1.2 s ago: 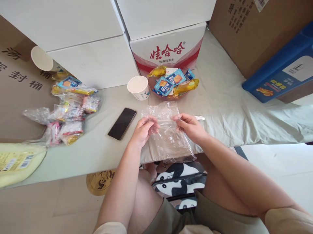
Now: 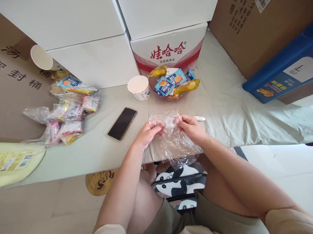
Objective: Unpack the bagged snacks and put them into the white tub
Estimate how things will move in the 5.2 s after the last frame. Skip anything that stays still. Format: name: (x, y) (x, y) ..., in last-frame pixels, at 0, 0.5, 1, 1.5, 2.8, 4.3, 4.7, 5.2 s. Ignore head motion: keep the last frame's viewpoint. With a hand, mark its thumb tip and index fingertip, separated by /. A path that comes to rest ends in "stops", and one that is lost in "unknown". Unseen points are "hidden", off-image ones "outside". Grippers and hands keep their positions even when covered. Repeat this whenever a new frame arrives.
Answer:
clear plastic wrap: (172, 136) (172, 138) (172, 138) (172, 140) (169, 144) (171, 131) (173, 133) (168, 134)
left hand: (165, 128)/(163, 127) (166, 129)/(165, 128) (166, 128)/(165, 127) (167, 129)/(166, 128) (167, 132)/(169, 132) (158, 124)/(157, 122) (150, 116)/(157, 126) (162, 128)/(158, 124)
right hand: (175, 123)/(176, 124) (175, 125)/(175, 126) (175, 125)/(175, 126) (175, 128)/(174, 128) (175, 133)/(174, 136) (178, 121)/(178, 120) (183, 113)/(184, 124) (173, 124)/(174, 111)

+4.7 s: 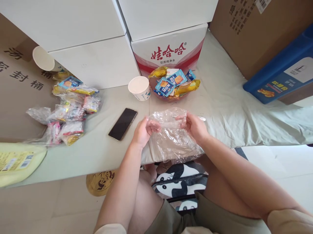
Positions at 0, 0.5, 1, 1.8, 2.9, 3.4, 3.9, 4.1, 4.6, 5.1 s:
clear plastic wrap: (173, 134) (169, 135) (167, 130) (165, 130) (167, 129) (166, 132) (165, 127) (168, 129) (167, 123) (171, 125)
left hand: (151, 116)/(157, 126) (162, 128)/(159, 125) (163, 129)/(156, 116) (159, 126)/(157, 122) (161, 126)/(160, 123) (160, 124)/(160, 122) (157, 121)/(157, 117) (156, 121)/(155, 119) (155, 122)/(149, 119) (174, 126)/(172, 121)
right hand: (183, 114)/(184, 124) (174, 125)/(174, 112) (176, 121)/(176, 111) (173, 124)/(174, 122) (175, 121)/(178, 125) (170, 124)/(175, 128) (172, 127)/(172, 124) (177, 123)/(176, 119) (177, 121)/(179, 116) (171, 125)/(173, 124)

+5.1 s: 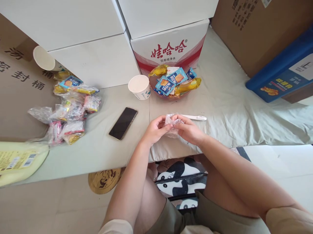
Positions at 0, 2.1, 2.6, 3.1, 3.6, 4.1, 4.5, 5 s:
clear plastic wrap: (172, 124) (139, 85) stops
clear plastic snack wrapping: (92, 103) (92, 103) (92, 105) (86, 106) (161, 127) (174, 121) (153, 122) (161, 125)
white utility knife: (193, 118) (193, 118) (193, 118) (193, 118) (193, 118) (193, 118) (186, 117) (179, 121)
left hand: (174, 126)/(172, 120) (101, 88)/(105, 89) (98, 112)/(89, 106) (92, 111)/(82, 107) (149, 132)/(146, 122) (177, 126)/(174, 118) (157, 123)/(149, 117) unknown
right hand: (171, 125)/(173, 124) (162, 131)/(159, 134) (162, 136)/(161, 138) (160, 134)/(159, 136) (175, 127)/(170, 119) (179, 122)/(181, 124) (188, 120)/(186, 117) (182, 123)/(180, 124)

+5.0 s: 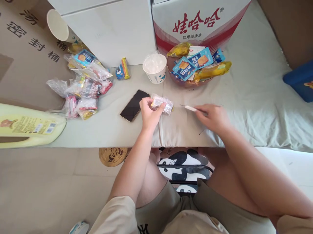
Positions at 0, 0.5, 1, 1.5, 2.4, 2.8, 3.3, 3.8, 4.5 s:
clear plastic snack wrapping: (174, 111) (182, 115) (181, 114) (184, 115) (160, 110) (152, 117) (129, 126) (123, 121) (139, 107)
white utility knife: (194, 109) (200, 104) (204, 105) stops
orange snack packet: hidden hidden (185, 116) (185, 114) (199, 112) (183, 117) (173, 117) (179, 118) (201, 91)
small yellow and dark snack stick: hidden hidden (180, 114) (182, 118) (192, 103) (175, 107) (167, 119) (166, 118) hidden
right hand: (196, 111)/(194, 112) (197, 114)/(195, 112) (214, 106)/(212, 101) (189, 119)/(189, 120) (205, 102)/(190, 101) (184, 111)/(180, 110) (170, 111)/(172, 114) (173, 116)/(178, 121) (187, 98)/(185, 99)

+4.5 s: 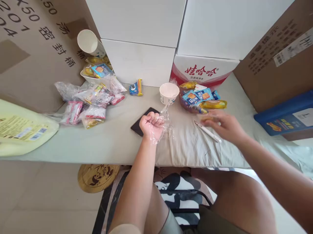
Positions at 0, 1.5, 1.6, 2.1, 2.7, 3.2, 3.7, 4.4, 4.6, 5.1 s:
clear plastic snack wrapping: (161, 124) (189, 129) (192, 131) (191, 137) (198, 144) (196, 158) (200, 135) (196, 137) (196, 144) (195, 136)
orange snack packet: (210, 118) (197, 99) stops
left hand: (152, 116)/(149, 123) (177, 125)/(169, 117) (178, 122)/(170, 115) (170, 127)/(173, 125) (177, 126)/(171, 131) (188, 126)/(183, 133) (196, 127)/(197, 127) (189, 129)/(186, 134) (192, 134)/(186, 138) (190, 132)/(185, 123)
right hand: (204, 122)/(200, 123) (211, 138)/(208, 125) (215, 138)/(210, 125) (215, 139)/(206, 133) (222, 133)/(213, 135) (207, 158)/(193, 154) (199, 140)/(200, 143) (211, 135)/(207, 140) (204, 136)/(203, 137) (201, 138)/(203, 138)

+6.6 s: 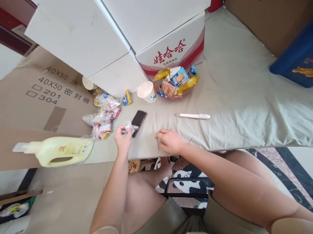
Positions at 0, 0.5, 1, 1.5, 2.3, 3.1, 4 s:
white paper cup with teal print: (147, 92) (143, 90) (139, 86) (134, 82) (241, 57) (223, 67) (223, 67)
long yellow snack pouch: (188, 84) (188, 84) (188, 84) (188, 84) hidden (194, 85) (165, 89)
right hand: (160, 141)/(155, 139) (164, 139)/(160, 138) (159, 140)/(154, 139) (171, 130)/(165, 129) (210, 103)/(205, 102) (202, 90)/(205, 77) unknown

